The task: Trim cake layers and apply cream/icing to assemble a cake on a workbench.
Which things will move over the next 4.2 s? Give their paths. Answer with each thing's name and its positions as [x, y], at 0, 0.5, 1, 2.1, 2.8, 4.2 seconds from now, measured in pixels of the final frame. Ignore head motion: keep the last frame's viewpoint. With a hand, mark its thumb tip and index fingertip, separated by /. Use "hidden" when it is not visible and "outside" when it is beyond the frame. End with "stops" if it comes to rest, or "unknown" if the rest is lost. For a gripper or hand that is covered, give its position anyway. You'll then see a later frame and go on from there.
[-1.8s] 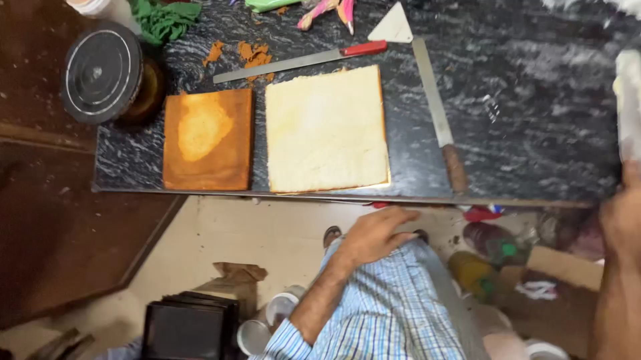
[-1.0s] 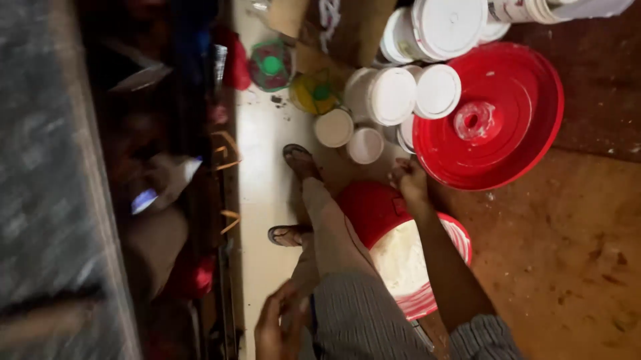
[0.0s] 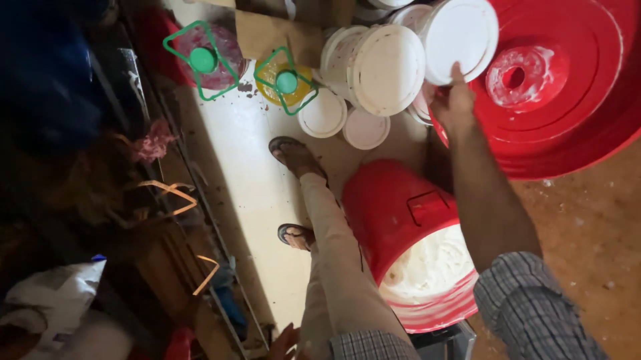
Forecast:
white tub with orange label: [451, 42] [436, 311] outside outside outside outside
round white tub lid: [461, 40] [459, 315] outside hidden hidden hidden
left hand: [294, 327]/[298, 319] outside outside outside outside outside
right hand: [462, 61]/[443, 62] [493, 279]/[490, 248] outside outside outside outside

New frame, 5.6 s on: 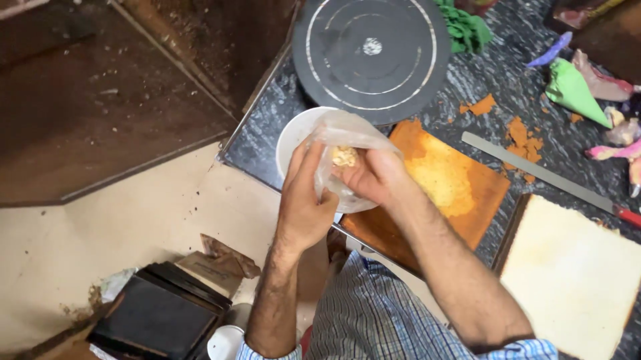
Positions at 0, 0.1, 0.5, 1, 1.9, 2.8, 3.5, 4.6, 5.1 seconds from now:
clear plastic bag of nuts: [346, 155] [350, 154] [326, 139] [331, 144] [331, 159] stops
left hand: [324, 190]/[321, 136] [327, 189]/[320, 133] [313, 158]/[298, 127] [299, 164]/[307, 137] [465, 269]/[471, 249] [450, 311]/[464, 244] [452, 308]/[466, 244] [471, 297]/[480, 256] [478, 290]/[485, 276]
right hand: [350, 127]/[333, 122] [358, 129]/[339, 124] [578, 189]/[575, 191] outside [589, 311]/[576, 299] [560, 230]/[552, 223] [594, 280]/[582, 270] [604, 343]/[594, 335] [611, 318]/[604, 313]

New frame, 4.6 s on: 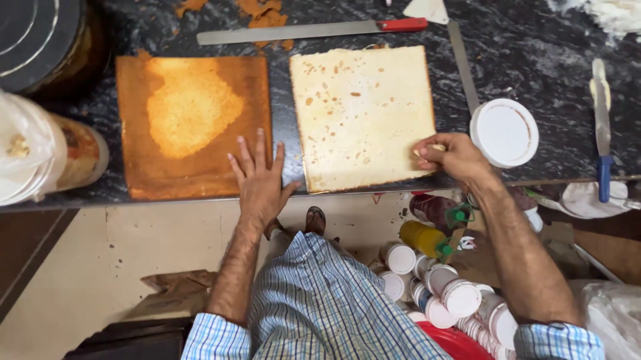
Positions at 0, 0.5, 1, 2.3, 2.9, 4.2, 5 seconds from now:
left hand: [301, 183]/[280, 142] [303, 174]/[301, 157] [295, 170]/[292, 166] [336, 182]/[334, 167] [301, 190]/[297, 175] [271, 194]/[264, 182] [33, 192]/outside
right hand: [421, 149]/[417, 148] [406, 125]/[404, 124] [420, 115]/[416, 114] [441, 140]/[438, 139] [368, 176]/[367, 174] [410, 53]/[407, 53] [338, 119]/[328, 94]

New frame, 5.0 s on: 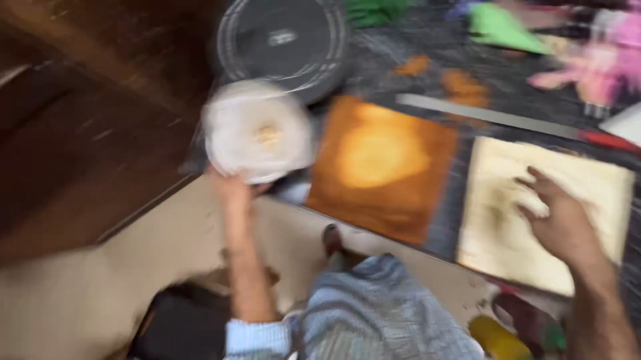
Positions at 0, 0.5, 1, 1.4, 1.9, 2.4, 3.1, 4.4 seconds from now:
white tub with orange label: [255, 135] [259, 148] [260, 139] [265, 141] [259, 149] [268, 149] stops
clear plastic bag of nuts: [260, 128] [294, 158] [287, 154] [279, 134] [272, 142] stops
left hand: [245, 170]/[220, 156] [255, 184]/[224, 158] [257, 173]/[224, 146] [256, 170]/[228, 153] [246, 177]/[223, 172] [298, 244]/[277, 234] [351, 247]/[339, 233] [330, 259]/[317, 246]
right hand: [519, 206]/[517, 180] [298, 163]/[297, 162] [311, 155]/[315, 151] [301, 141]/[296, 128] [532, 184]/[526, 204] [555, 217]/[545, 213] [533, 269]/[524, 263] [518, 170]/[510, 166]

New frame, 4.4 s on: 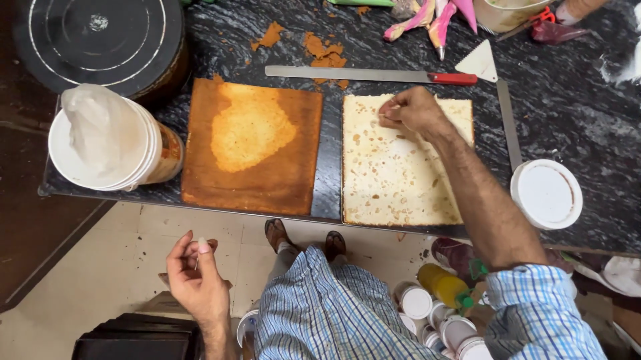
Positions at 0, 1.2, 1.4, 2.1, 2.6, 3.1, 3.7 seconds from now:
white tub with orange label: [115, 143] [115, 143] [115, 143] [115, 143] [115, 143] [101, 137] [79, 140]
round white tub lid: [547, 194] [547, 194] [547, 194] [547, 194] [547, 194] [537, 187] [156, 129]
clear plastic bag of nuts: [100, 130] [100, 130] [100, 130] [128, 121] [136, 142] [102, 143] hidden
left hand: [205, 246]/[190, 236] [139, 221]/[121, 215] [60, 185]/outside [36, 165]/[5, 142] [147, 159]/[143, 164] [80, 173]/[64, 150] [33, 140]/[59, 124]
right hand: [390, 115]/[384, 113] [468, 178]/[467, 177] [405, 133]/[400, 126] [125, 160]/[121, 157] [297, 178]/[320, 163] [488, 185]/[512, 175] [146, 186]/[124, 165]

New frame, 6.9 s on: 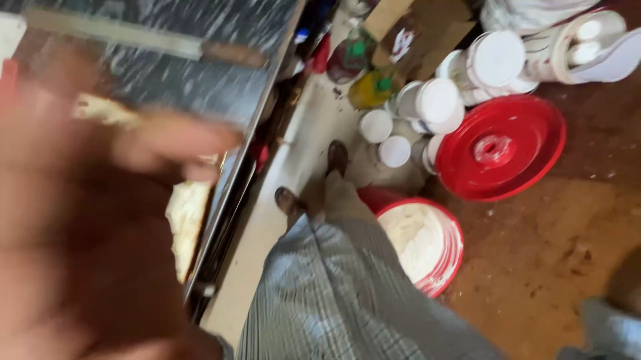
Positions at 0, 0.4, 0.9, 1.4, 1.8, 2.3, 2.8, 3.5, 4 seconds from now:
white lidded tub with blue label: [434, 101] [434, 101] [434, 101] [434, 101] [434, 101] [451, 124] [441, 119] stops
small tub with pinkish-white lid: [394, 151] [394, 151] [394, 151] [394, 151] [394, 151] [394, 151] [412, 154] [414, 149] [414, 149]
small white lidded tub with handle: [376, 126] [376, 126] [376, 126] [376, 126] [376, 126] [376, 126] [376, 126] [384, 133] [374, 139]
left hand: [283, 312]/[215, 188] [346, 160]/[337, 154] [360, 151]/[349, 147] [335, 190]/[326, 184] [337, 206]/[328, 204] [349, 213]/[341, 209] [323, 222]/[316, 220] [318, 232]/[313, 228] [316, 217]/[312, 212]
right hand: [595, 86]/[614, 50] [442, 163]/[445, 156] [393, 156]/[393, 153] [379, 186]/[381, 184] [383, 183]/[383, 182] [451, 130]/[444, 126] [404, 162]/[397, 161] [390, 137]/[393, 137] [402, 117]/[403, 124]

